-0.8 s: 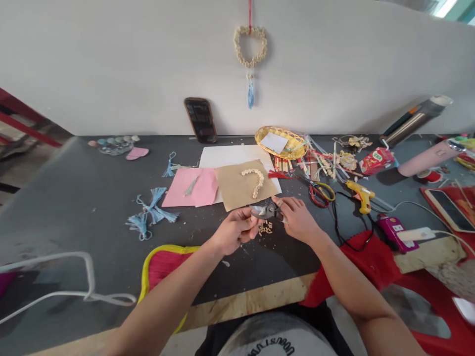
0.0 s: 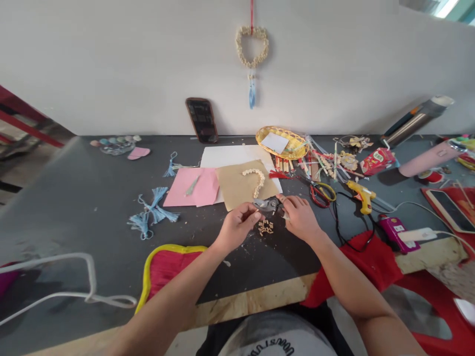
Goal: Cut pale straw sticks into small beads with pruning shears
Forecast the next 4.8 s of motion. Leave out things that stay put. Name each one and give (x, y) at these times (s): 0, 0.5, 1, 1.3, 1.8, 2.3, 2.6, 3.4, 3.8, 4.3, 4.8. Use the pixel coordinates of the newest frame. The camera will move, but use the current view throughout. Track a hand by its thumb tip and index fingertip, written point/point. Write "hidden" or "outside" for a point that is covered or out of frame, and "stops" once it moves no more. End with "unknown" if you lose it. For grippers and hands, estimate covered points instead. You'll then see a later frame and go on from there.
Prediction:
pruning shears: (275, 206) (275, 211) (283, 210) (306, 188) (305, 192) stops
pale straw stick: (258, 210) (256, 216) (255, 218) (259, 213) (267, 219) (267, 220) (268, 220) (259, 213) (261, 213) (269, 216) (271, 219)
left hand: (262, 212)/(259, 218) (264, 219)/(262, 224) (255, 225)/(255, 231) (260, 216)/(261, 221) (269, 222)/(267, 226) (264, 223)/(266, 227) (266, 222)/(267, 227) (259, 215)/(260, 216) (261, 215)/(262, 215) (270, 217)/(267, 220) (272, 219)/(270, 225)
right hand: (285, 211)/(276, 197) (286, 215)/(274, 200) (292, 210)/(279, 194) (302, 196)/(308, 182) (271, 222)/(268, 220) (271, 216)/(270, 224) (273, 214)/(272, 222) (283, 210)/(273, 209) (277, 213)/(273, 214) (274, 217)/(271, 218) (273, 219)/(271, 214)

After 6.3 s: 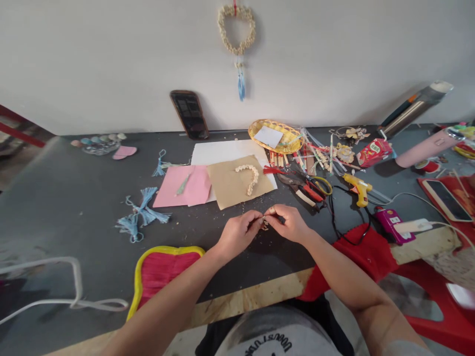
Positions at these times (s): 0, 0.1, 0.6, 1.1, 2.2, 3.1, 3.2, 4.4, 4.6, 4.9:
pruning shears: (299, 187) (299, 187) (299, 187) (299, 187) (299, 187) (299, 187) (299, 187) (308, 184) (318, 178) (289, 189)
pale straw stick: (263, 217) (263, 217) (263, 216) (261, 215) (262, 214) (256, 209) (257, 209) (255, 209) (252, 207) (238, 198)
left hand: (262, 220)/(263, 224) (261, 220)/(263, 223) (260, 220)/(259, 221) (259, 217)/(257, 221) (263, 217)/(260, 221) (258, 212)/(256, 216) (258, 212)/(256, 215) (256, 213)/(255, 214) (255, 209)/(253, 212) (240, 199)/(238, 205)
right hand: (267, 218)/(265, 221) (266, 218)/(266, 221) (266, 216)/(266, 219) (263, 217)/(263, 218) (264, 215)/(264, 218) (268, 213)/(265, 214) (268, 212)/(264, 212) (308, 191)/(310, 196) (316, 190)/(316, 184) (291, 204)/(282, 192)

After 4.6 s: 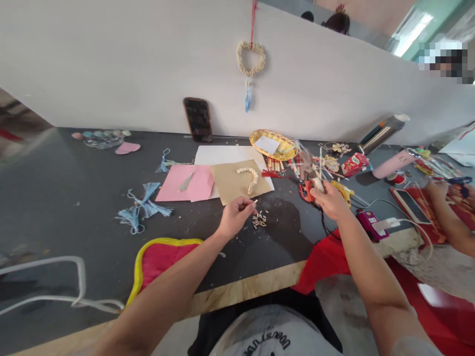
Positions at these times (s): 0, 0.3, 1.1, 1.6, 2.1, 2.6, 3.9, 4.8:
pruning shears: (310, 180) (286, 188) (264, 198) (264, 201) (264, 203) (264, 206) (267, 204) (267, 203)
pale straw stick: (254, 203) (243, 193) (240, 194) (245, 198) (246, 202) (247, 203) (253, 206) (252, 203)
left hand: (256, 204)/(254, 207) (246, 193)/(242, 199) (246, 195)/(243, 199) (251, 199)/(246, 206) (255, 204)/(250, 210) (255, 205)/(249, 211) (257, 207)/(253, 213) (257, 207)/(248, 213)
right hand: (309, 189)/(309, 186) (287, 202)/(280, 190) (279, 211)/(268, 203) (274, 212)/(268, 193) (275, 208)/(267, 196) (275, 210)/(267, 198) (276, 208)/(269, 196) (278, 208)/(270, 194)

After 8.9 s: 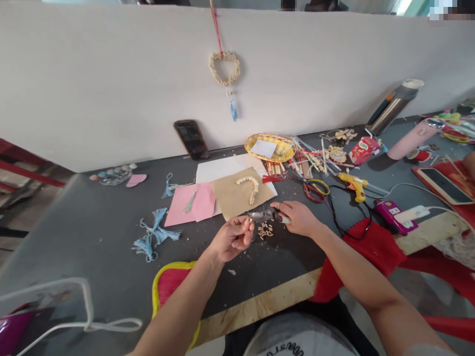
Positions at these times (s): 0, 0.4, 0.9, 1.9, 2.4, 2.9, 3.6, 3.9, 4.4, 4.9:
pruning shears: (271, 214) (272, 207) (276, 213) (278, 201) (272, 209) (281, 198) (267, 206) (265, 207) stops
pale straw stick: (249, 222) (248, 213) (251, 225) (248, 209) (247, 207) (249, 209) (247, 210) (245, 212) (250, 211) (255, 213)
left hand: (252, 223)/(252, 230) (253, 214)/(251, 219) (251, 226)/(251, 234) (247, 214)/(248, 213) (248, 211)/(250, 212) (250, 211)/(252, 212) (247, 214)/(249, 213) (246, 215)/(248, 215) (250, 216)/(252, 223) (253, 218)/(256, 225)
right hand: (282, 217)/(271, 206) (283, 211)/(274, 200) (283, 211)/(273, 201) (280, 210)/(282, 209) (275, 218)/(279, 217) (280, 207)/(286, 212) (275, 217)/(273, 214) (275, 217)/(271, 216) (272, 219)/(269, 215) (273, 219)/(264, 201)

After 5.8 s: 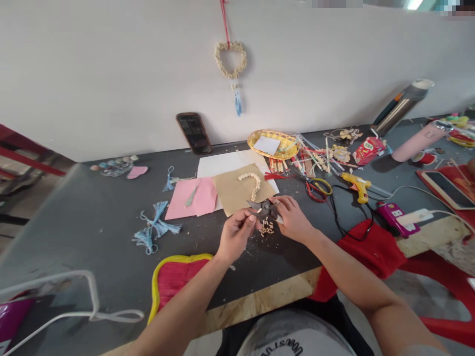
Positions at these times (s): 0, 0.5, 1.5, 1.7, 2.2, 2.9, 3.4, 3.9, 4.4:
pruning shears: (269, 209) (270, 210) (271, 206) (271, 208) (272, 213) (272, 205) (272, 210) (276, 209) (291, 193)
pale straw stick: (258, 212) (253, 216) (251, 213) (250, 214) (251, 220) (251, 209) (250, 215) (247, 228) (263, 216)
left hand: (256, 216)/(258, 223) (255, 218)/(256, 225) (257, 215)/(254, 221) (257, 216)/(255, 224) (258, 228)/(259, 230) (255, 214)/(253, 221) (258, 221)/(255, 227) (247, 226)/(247, 236) (262, 220)/(260, 222)
right hand: (278, 216)/(268, 198) (279, 217)/(270, 199) (280, 215)/(271, 197) (280, 217)/(271, 198) (281, 215)/(270, 201) (281, 214)/(273, 197) (281, 215)/(270, 202) (289, 209)/(276, 195) (290, 199)/(292, 191)

